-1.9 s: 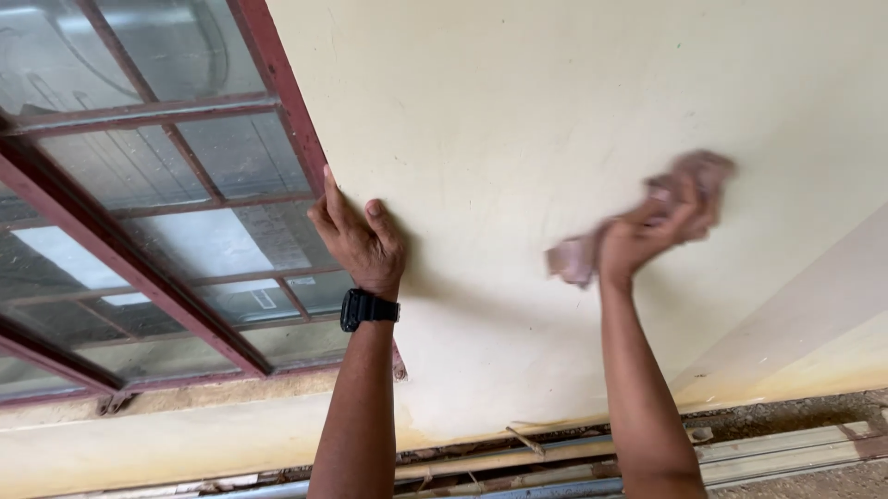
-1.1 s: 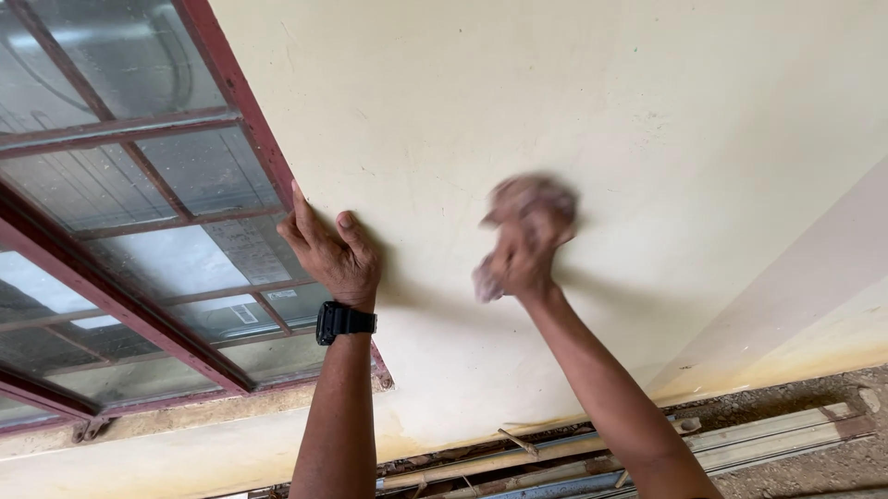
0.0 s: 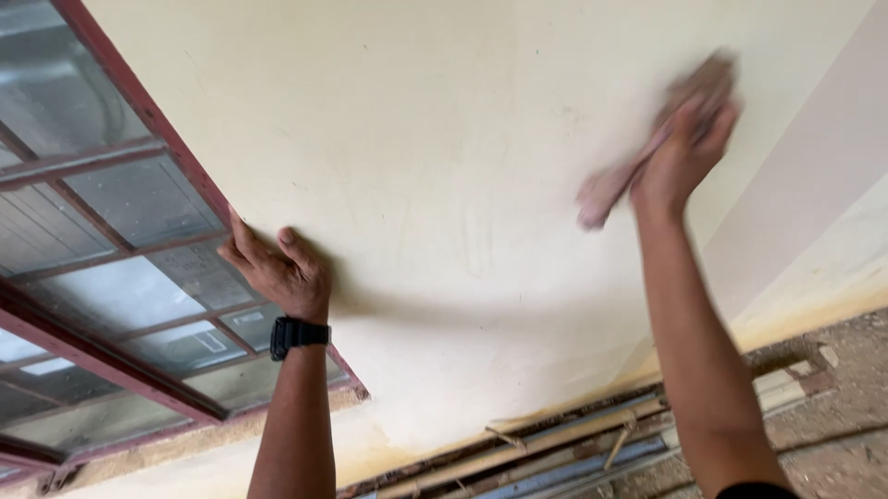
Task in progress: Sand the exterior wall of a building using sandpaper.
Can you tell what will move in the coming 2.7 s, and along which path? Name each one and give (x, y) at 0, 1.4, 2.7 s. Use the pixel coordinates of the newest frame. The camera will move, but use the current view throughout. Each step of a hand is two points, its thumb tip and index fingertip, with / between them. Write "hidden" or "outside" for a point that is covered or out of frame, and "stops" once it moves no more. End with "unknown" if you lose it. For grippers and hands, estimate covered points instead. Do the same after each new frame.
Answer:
pinkish-brown cloth rag: (680, 111) (764, 20) outside
left hand: (280, 229)/(230, 208) (430, 149)/(386, 116) outside
right hand: (690, 102)/(720, 82) (712, 65)/(723, 35) outside

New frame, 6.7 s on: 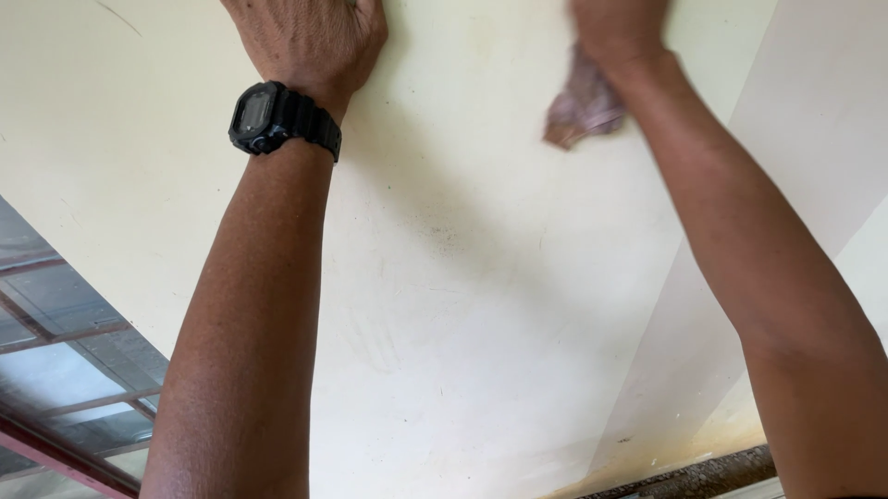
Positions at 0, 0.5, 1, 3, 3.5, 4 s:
pinkish-brown cloth rag: hidden (553, 150) outside (339, 55) (497, 136) (494, 180)

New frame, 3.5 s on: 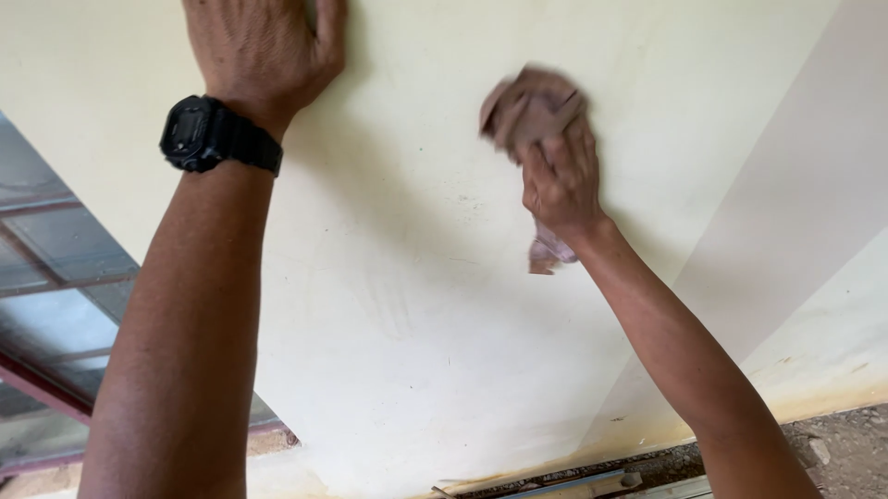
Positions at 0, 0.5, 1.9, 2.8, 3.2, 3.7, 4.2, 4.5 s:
pinkish-brown cloth rag: (531, 111) (524, 156) (607, 228) (494, 338) (498, 332) (469, 367) (458, 410) (445, 412)
right hand: (555, 135)/(555, 108) (532, 167)/(533, 141) (570, 248)/(587, 230) (514, 303)/(494, 302) (546, 280)/(531, 286) (499, 366)/(488, 343) (468, 398)/(452, 376) (474, 419)/(473, 400)

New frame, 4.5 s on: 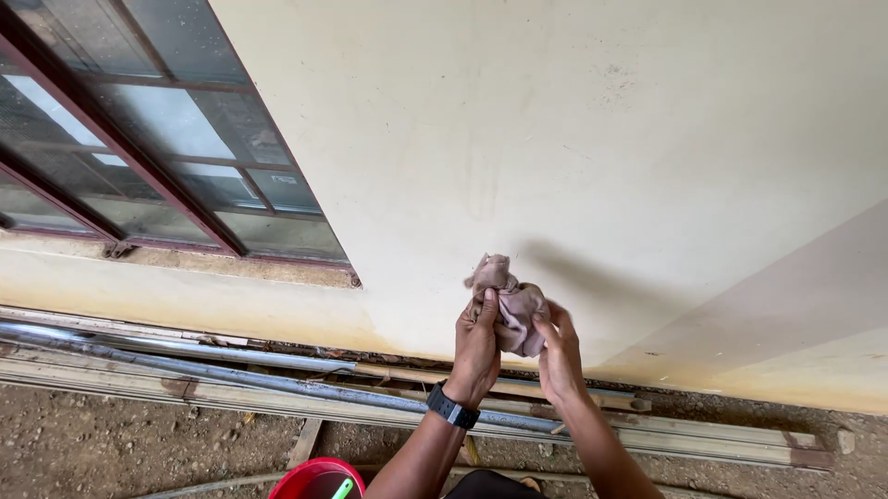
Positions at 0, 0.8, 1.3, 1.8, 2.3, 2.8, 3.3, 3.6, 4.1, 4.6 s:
pinkish-brown cloth rag: (509, 305) (335, 184) (294, 68) outside outside (209, 42) (312, 84) (349, 142) (343, 169) (323, 173)
left hand: (487, 293)/(505, 282) (361, 193)/(324, 175) (347, 92)/(341, 48) (326, 43)/outside outside (278, 72)/(234, 24) (331, 119)/(319, 76) (363, 162)/(362, 141) (362, 176)/(356, 157) (348, 179)/(334, 157)
right hand: (535, 319)/(535, 303) (474, 193)/(484, 168) (468, 62)/outside (475, 57)/outside (463, 57)/outside (464, 65)/outside (480, 60)/outside (480, 61)/outside (487, 67)/outside (482, 66)/outside

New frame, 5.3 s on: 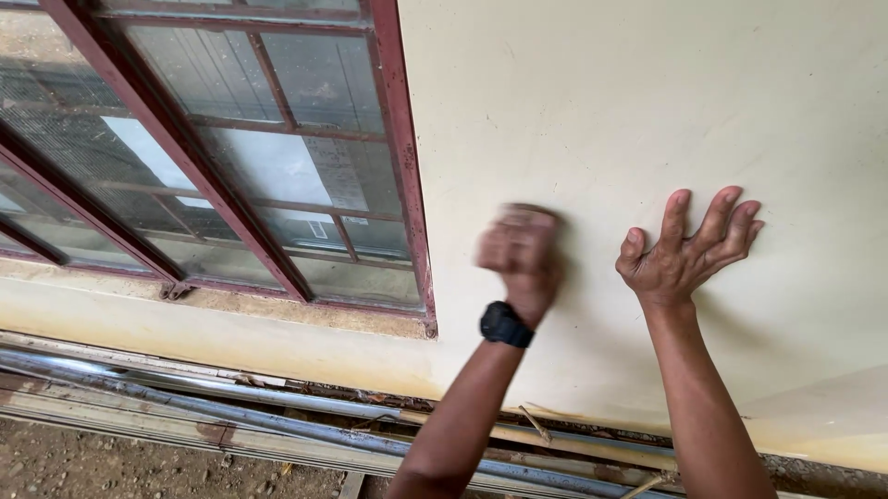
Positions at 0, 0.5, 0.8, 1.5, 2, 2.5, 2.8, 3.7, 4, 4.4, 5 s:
pinkish-brown cloth rag: (527, 225) (532, 261) (423, 247) (540, 281) (536, 282) (493, 282) (530, 266) (503, 247) (500, 242) (580, 238) (556, 162)
left hand: (539, 240)/(540, 227) (524, 267)/(527, 257) (438, 244)/(415, 239) (536, 290)/(556, 287) (532, 291)/(548, 282) (494, 289)/(498, 275) (529, 270)/(532, 253) (519, 250)/(520, 242) (505, 250)/(508, 236) (570, 249)/(585, 232) (587, 158)/(586, 145)
right hand: (639, 227)/(684, 188) (639, 228)/(683, 188) (638, 230)/(682, 190) (623, 254)/(659, 222) (621, 253)/(657, 221) (618, 254)/(652, 221) (619, 254)/(653, 221) (623, 249)/(656, 217) (622, 249)/(655, 217) (617, 247)/(654, 214) (737, 230)/(776, 198)

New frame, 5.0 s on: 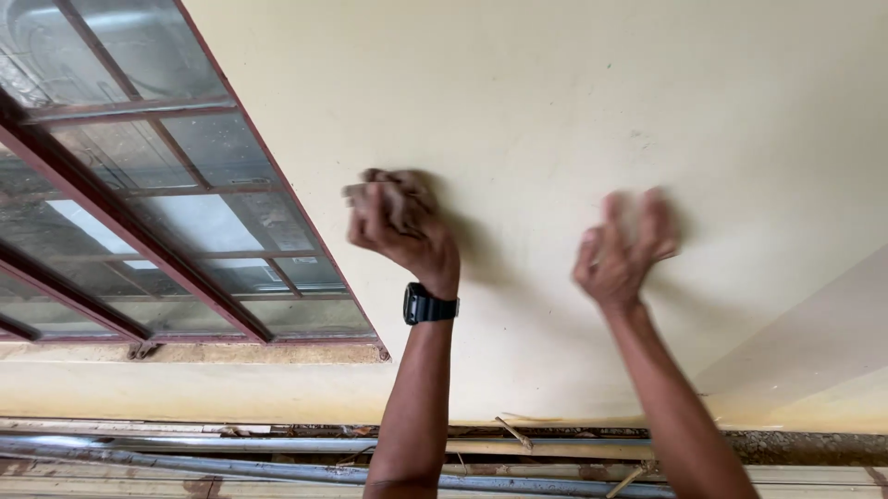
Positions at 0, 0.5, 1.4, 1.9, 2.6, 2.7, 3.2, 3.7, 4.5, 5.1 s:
pinkish-brown cloth rag: (397, 198) (424, 161) (648, 112) (706, 106) (594, 55) outside hidden hidden (728, 223) (628, 181)
left hand: (434, 189)/(406, 183) (464, 166)/(433, 144) (615, 145)/(637, 104) (684, 133)/(726, 89) (593, 99)/(616, 44) (541, 55)/outside outside outside (730, 189)/(721, 143) (477, 140)/(453, 94)
right hand: (589, 233)/(608, 201) (672, 183)/(731, 138) (681, 183)/(738, 138) (681, 180)/(739, 135) (760, 86)/(826, 14) (758, 89)/(821, 16) (762, 95)/(821, 20) (773, 93)/(839, 22) (772, 210)/(753, 170) (611, 176)/(617, 153)

